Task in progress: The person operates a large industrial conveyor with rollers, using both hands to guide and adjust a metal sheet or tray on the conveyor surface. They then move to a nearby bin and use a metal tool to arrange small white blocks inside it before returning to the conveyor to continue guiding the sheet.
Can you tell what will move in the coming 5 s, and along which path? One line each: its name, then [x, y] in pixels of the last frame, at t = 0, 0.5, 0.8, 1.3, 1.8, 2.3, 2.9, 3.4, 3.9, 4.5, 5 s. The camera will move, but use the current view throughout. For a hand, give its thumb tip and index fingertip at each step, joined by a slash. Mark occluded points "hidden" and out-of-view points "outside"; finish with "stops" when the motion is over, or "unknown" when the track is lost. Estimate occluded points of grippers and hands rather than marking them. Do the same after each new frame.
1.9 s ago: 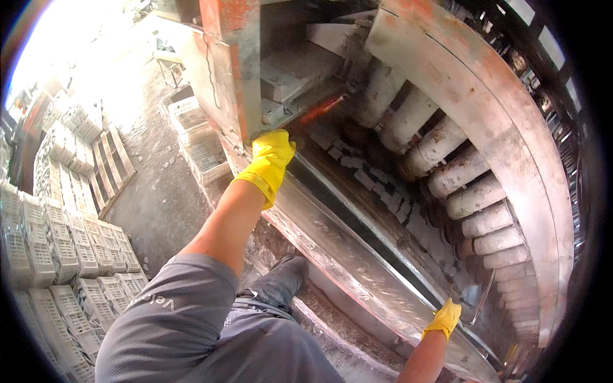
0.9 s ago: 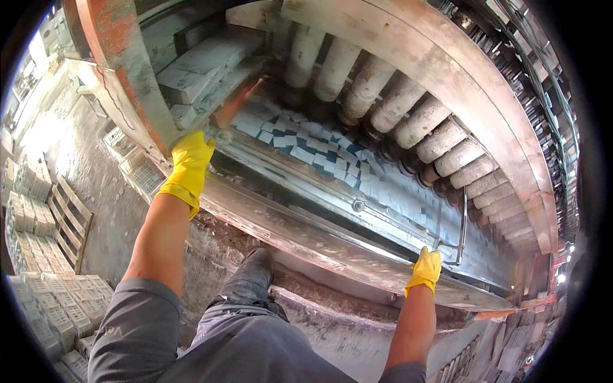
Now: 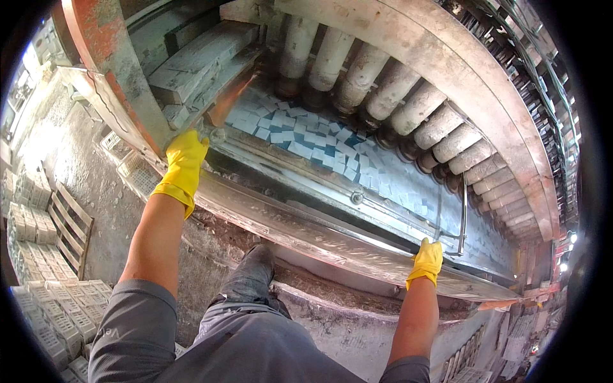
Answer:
left hand: [206, 139]/[194, 137] [205, 137]/[193, 136] [205, 135]/[193, 133] [205, 134]/[194, 133] [205, 130]/[194, 129] [207, 126]/[198, 126] [235, 125]/[233, 116] [256, 97]/[254, 90] [252, 101]/[250, 92] [255, 136]/[253, 123] [203, 203]/[204, 189]
right hand: [427, 239]/[429, 246] [429, 236]/[431, 245] [430, 235]/[431, 243] [427, 237]/[430, 239] [430, 228]/[436, 235] [433, 221]/[438, 230] [420, 226]/[424, 233] [411, 255]/[417, 259] [410, 265]/[417, 268] [409, 275]/[415, 279] [430, 275]/[437, 278]

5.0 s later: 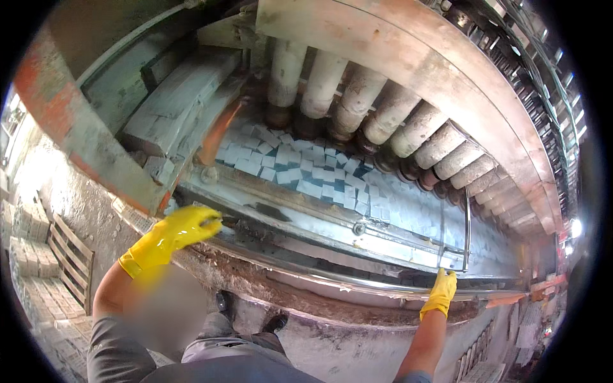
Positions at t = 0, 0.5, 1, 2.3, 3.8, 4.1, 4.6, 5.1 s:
left hand: [220, 222]/[219, 208] [196, 183]/[186, 179] [195, 172]/[185, 169] [205, 153]/[194, 152] [202, 161]/[190, 159] [201, 162]/[189, 162] [199, 169]/[186, 166] [195, 176]/[183, 171]
right hand: [443, 268]/[450, 271] [447, 261]/[447, 267] [450, 253]/[452, 258] [441, 232]/[443, 240] [442, 239]/[443, 247] [441, 241]/[442, 249] [439, 250]/[441, 258] [439, 259]/[438, 267]

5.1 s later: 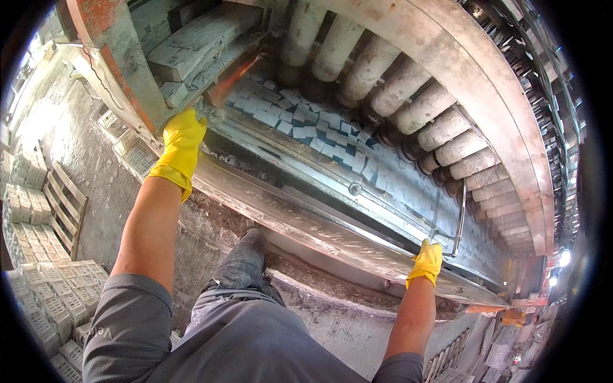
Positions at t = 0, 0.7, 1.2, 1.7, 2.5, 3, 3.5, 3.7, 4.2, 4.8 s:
left hand: [204, 119]/[192, 114] [203, 121]/[192, 116] [205, 117]/[193, 112] [210, 109]/[198, 104] [213, 104]/[202, 102] [218, 97]/[208, 97] [215, 96]/[203, 95] [212, 99]/[200, 96] [206, 104]/[195, 103] [269, 129]/[270, 117]
right hand: [428, 239]/[426, 247] [427, 242]/[426, 249] [429, 237]/[427, 244] [431, 226]/[431, 235] [433, 218]/[432, 228] [435, 209]/[437, 220] [432, 205]/[435, 216] [431, 209]/[436, 219] [429, 214]/[432, 224] [426, 211]/[430, 220]

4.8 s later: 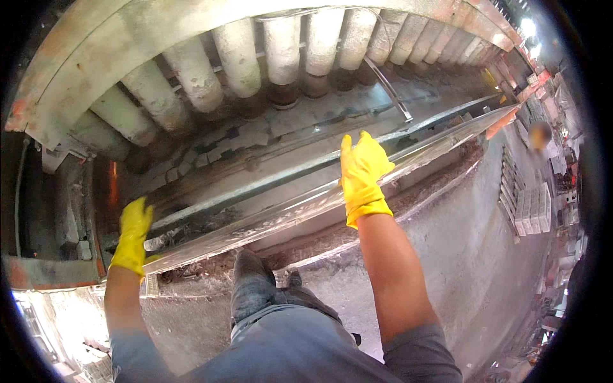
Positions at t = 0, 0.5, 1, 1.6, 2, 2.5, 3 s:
small white stone tile: hidden [256, 134] [258, 130] [278, 118] [304, 118] hidden hidden
left hand: [151, 209]/[144, 198] [266, 148]/[264, 138] [265, 148]/[264, 138] [287, 136]/[286, 120] [318, 142]/[317, 123] [268, 158]/[270, 129] [119, 247]/[110, 236]

